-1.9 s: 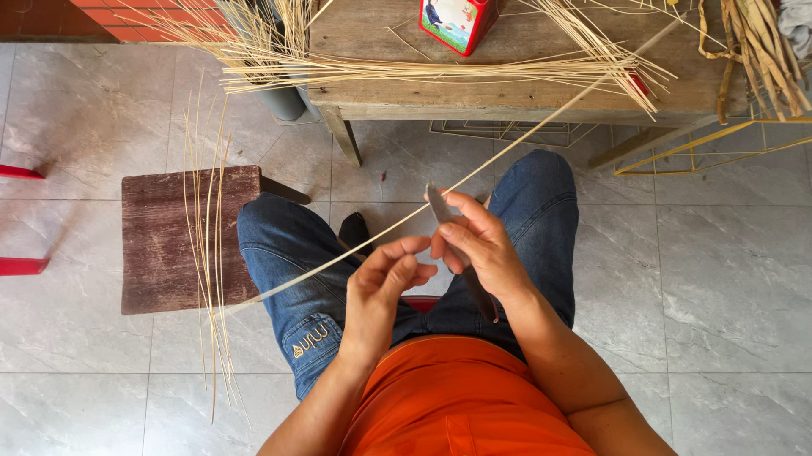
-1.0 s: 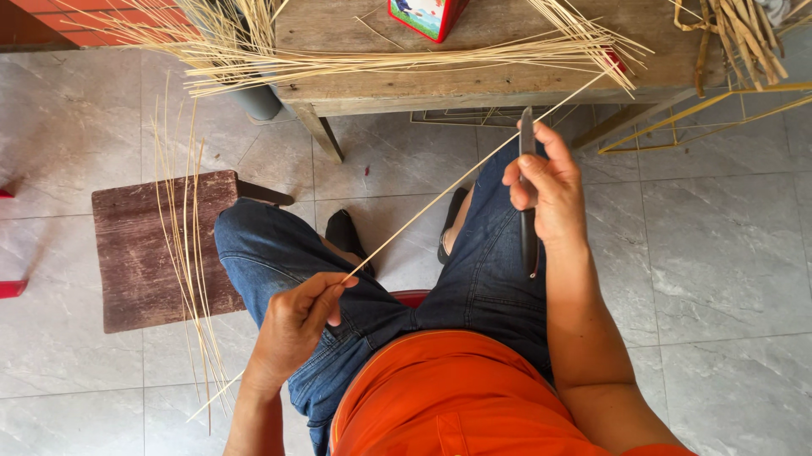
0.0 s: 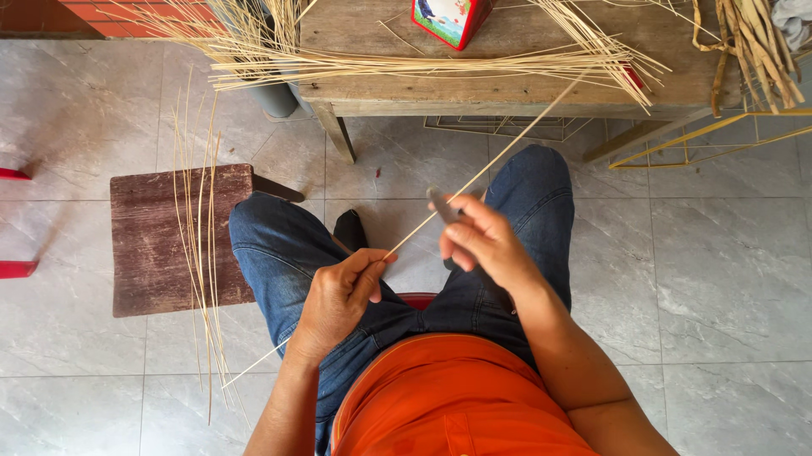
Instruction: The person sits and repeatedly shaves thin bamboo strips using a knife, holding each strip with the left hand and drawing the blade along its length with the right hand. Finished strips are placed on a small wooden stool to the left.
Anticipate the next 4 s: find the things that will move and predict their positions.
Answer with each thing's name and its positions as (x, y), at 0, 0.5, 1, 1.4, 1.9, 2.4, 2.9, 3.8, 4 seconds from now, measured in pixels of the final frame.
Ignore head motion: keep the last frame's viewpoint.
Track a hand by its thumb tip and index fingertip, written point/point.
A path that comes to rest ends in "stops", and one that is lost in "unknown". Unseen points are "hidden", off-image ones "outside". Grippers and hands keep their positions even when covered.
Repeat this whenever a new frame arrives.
black-handled knife: (467, 250) (555, 196) (542, 213) (452, 250) (524, 204) (592, 190) (440, 255) (593, 191) (521, 225)
thin bamboo strip: (412, 233) (386, 247) (353, 242) (405, 229) (382, 249) (337, 244) (418, 219) (332, 252) (384, 219)
left hand: (382, 264)/(392, 256) (344, 286)/(351, 276) (347, 253)/(352, 246) (383, 262)/(390, 260) (346, 286)/(354, 283) (313, 277)/(324, 270) (380, 257)/(386, 246) (309, 281)/(316, 272) (342, 266)/(352, 254)
right hand: (450, 228)/(435, 208) (554, 158)/(549, 136) (533, 188)/(520, 164) (434, 233)/(418, 203) (512, 170)/(502, 152) (602, 141)/(599, 122) (419, 242)/(404, 215) (603, 146)/(611, 119) (507, 201)/(494, 171)

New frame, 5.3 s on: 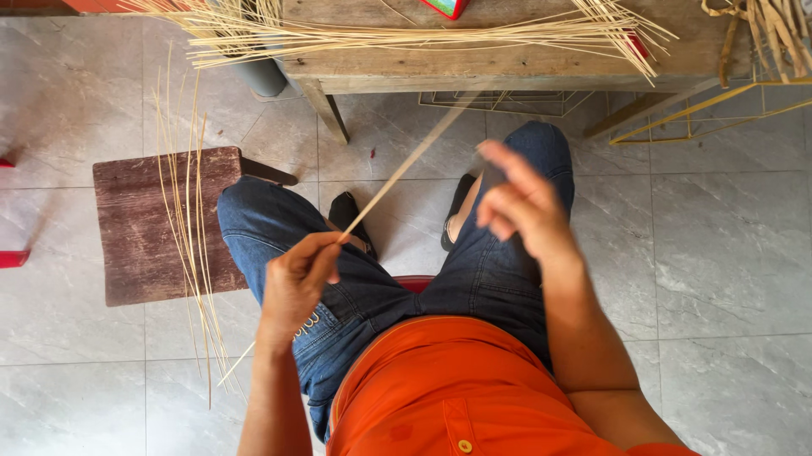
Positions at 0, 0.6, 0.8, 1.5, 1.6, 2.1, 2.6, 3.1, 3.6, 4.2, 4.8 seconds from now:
black-handled knife: (514, 213) (481, 220) (524, 202) (510, 219) (463, 246) (492, 218) (580, 187) (530, 202) (482, 224) stops
thin bamboo strip: (355, 223) (410, 211) (406, 216) (376, 208) (413, 201) (400, 208) (321, 238) (140, 218) (173, 220) (150, 233) hidden
small bunch of bamboo strips: (188, 231) (188, 231) (188, 231) (188, 231) (188, 231) (188, 231) (188, 231) (188, 231) (188, 231) (188, 231) (187, 212)
left hand: (335, 248)/(343, 237) (363, 252)/(369, 243) (347, 260)/(353, 252) (334, 249)/(343, 239) (360, 246)/(368, 238) (340, 253)/(347, 244) (296, 264)/(301, 255) (147, 231)/(149, 224) (173, 228)/(175, 226) (158, 245)/(162, 244) (205, 225)/(181, 217)
right hand: (495, 191)/(485, 152) (463, 197)/(449, 174) (513, 169)/(504, 144) (494, 199)/(483, 161) (444, 235)/(425, 193) (477, 189)/(461, 162) (593, 145)/(602, 111) (529, 163)/(522, 138) (465, 188)/(451, 173) stops

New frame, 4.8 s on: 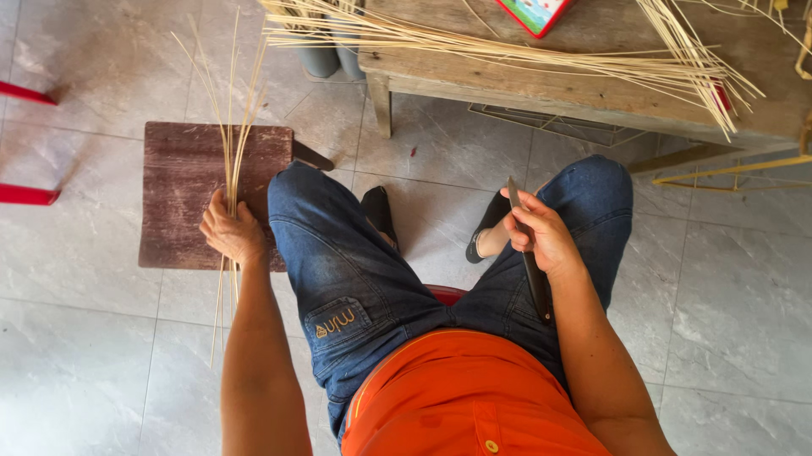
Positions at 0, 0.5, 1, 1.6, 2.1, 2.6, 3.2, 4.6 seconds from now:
black-handled knife: (529, 250) (528, 246) (519, 234) (507, 228) stops
left hand: (243, 204)/(219, 193) (247, 192)/(211, 185) (341, 85)/(340, 75) (475, 58)/(474, 56) (479, 53)/(475, 49) (474, 54)/(478, 43) (487, 24)/(502, 12) outside
right hand: (516, 208)/(502, 191) (517, 205)/(503, 187) (510, 192)/(497, 191) (494, 191)/(476, 191) (488, 193)/(470, 191) (486, 194)/(469, 192) (486, 193)/(469, 191) (490, 189)/(473, 189)

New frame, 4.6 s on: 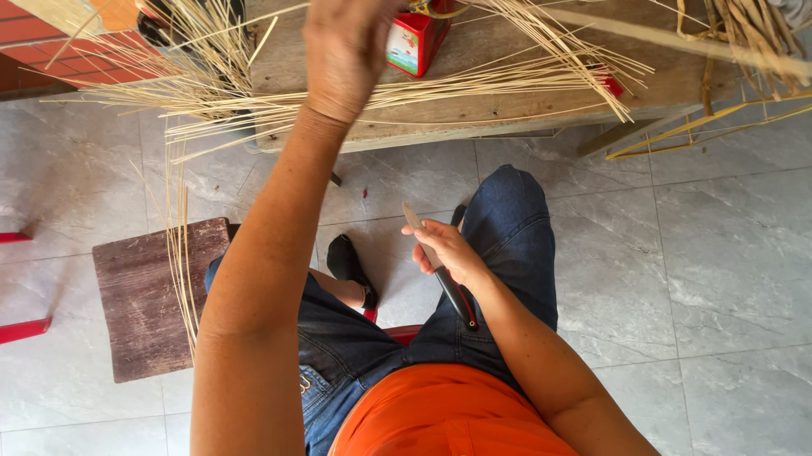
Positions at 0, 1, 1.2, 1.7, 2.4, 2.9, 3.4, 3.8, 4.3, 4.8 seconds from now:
black-handled knife: (440, 266) (449, 296) (420, 328) (451, 296) (538, 261) (547, 252) (567, 254) (494, 270) (564, 248) (426, 319)
thin bamboo strip: (469, 6) (360, 257) (371, 276) (396, 274) (358, 322) (361, 322) (348, 303) (356, 316) (342, 321) (368, 295)
left hand: (392, 9)/outside (334, 298)/(332, 297) (340, 318)/(338, 318) (340, 334)/(339, 332) (312, 359)/(315, 353) (307, 365)/(309, 358) (291, 361)/(294, 355) (305, 366)/(306, 359) (293, 369)/(297, 361) (325, 343)/(334, 338)
right hand: (417, 231)/(404, 232) (430, 271)/(408, 245) (399, 314)/(376, 276) (431, 269)/(415, 245) (532, 222)/(527, 198) (546, 215)/(541, 192) (574, 212)/(576, 177) (479, 238)/(470, 207) (572, 206)/(576, 182) (412, 307)/(390, 275)

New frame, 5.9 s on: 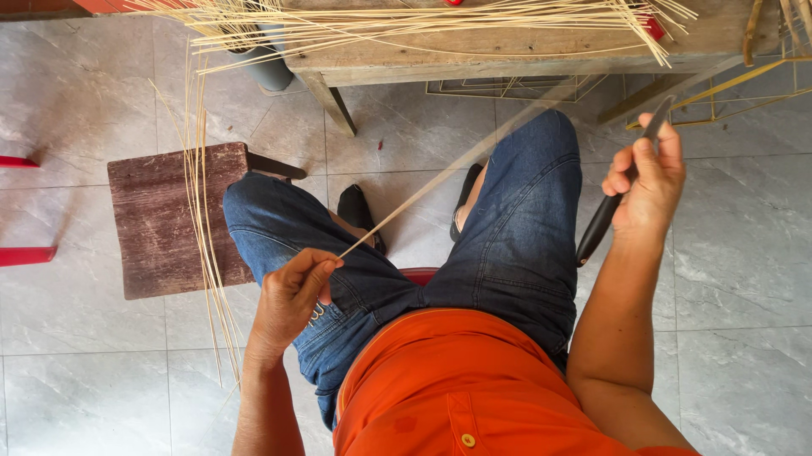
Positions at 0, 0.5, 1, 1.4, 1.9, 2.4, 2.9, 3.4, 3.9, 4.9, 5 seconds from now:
black-handled knife: (624, 181) (450, 233) (541, 193) (619, 185) (462, 237) (463, 243) (499, 217) (576, 196) (539, 218) (454, 240) (455, 242)
thin bamboo strip: (378, 227) (422, 199) (430, 208) (412, 227) (435, 206) (390, 214) (418, 214) (290, 222) (47, 144) (419, 201) (419, 205)
left hand: (334, 263)/(342, 263) (389, 235)/(394, 237) (383, 245)/(387, 247) (367, 256)/(372, 257) (398, 237)/(397, 233) (381, 232)/(380, 229) (386, 248)/(386, 247) (275, 240)/(281, 235) outside (397, 233)/(391, 212) (407, 232)/(409, 215)
right hand: (643, 133)/(648, 116) (434, 220)/(414, 194) (534, 159)/(525, 137) (637, 140)/(643, 119) (449, 226)/(430, 194) (446, 229)/(424, 202) (482, 187)/(466, 167) (580, 152)/(576, 129) (530, 191)/(505, 172) (435, 216)/(413, 197) (434, 216)/(412, 197)

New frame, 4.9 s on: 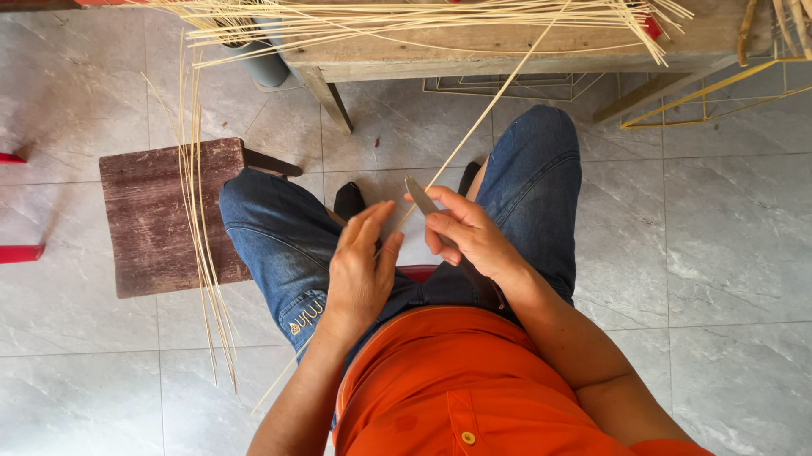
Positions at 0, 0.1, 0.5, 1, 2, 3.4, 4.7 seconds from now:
black-handled knife: (450, 241) (452, 243) (510, 210) (574, 184) (499, 212) (457, 238) (497, 214)
thin bamboo strip: (416, 201) (416, 206) (408, 222) (372, 256) (416, 221) (446, 202) (404, 221)
left hand: (394, 234)/(388, 212) (405, 233)/(406, 216) (374, 261)/(383, 256) (350, 280)/(360, 273) (368, 266)/(388, 275) (390, 255)/(394, 238) (362, 264)/(365, 250)
right hand: (432, 217)/(410, 198) (430, 217)/(409, 198) (495, 174)/(482, 153) (576, 141)/(574, 119) (482, 183)/(466, 165) (437, 223)/(423, 206) (479, 183)/(464, 167)

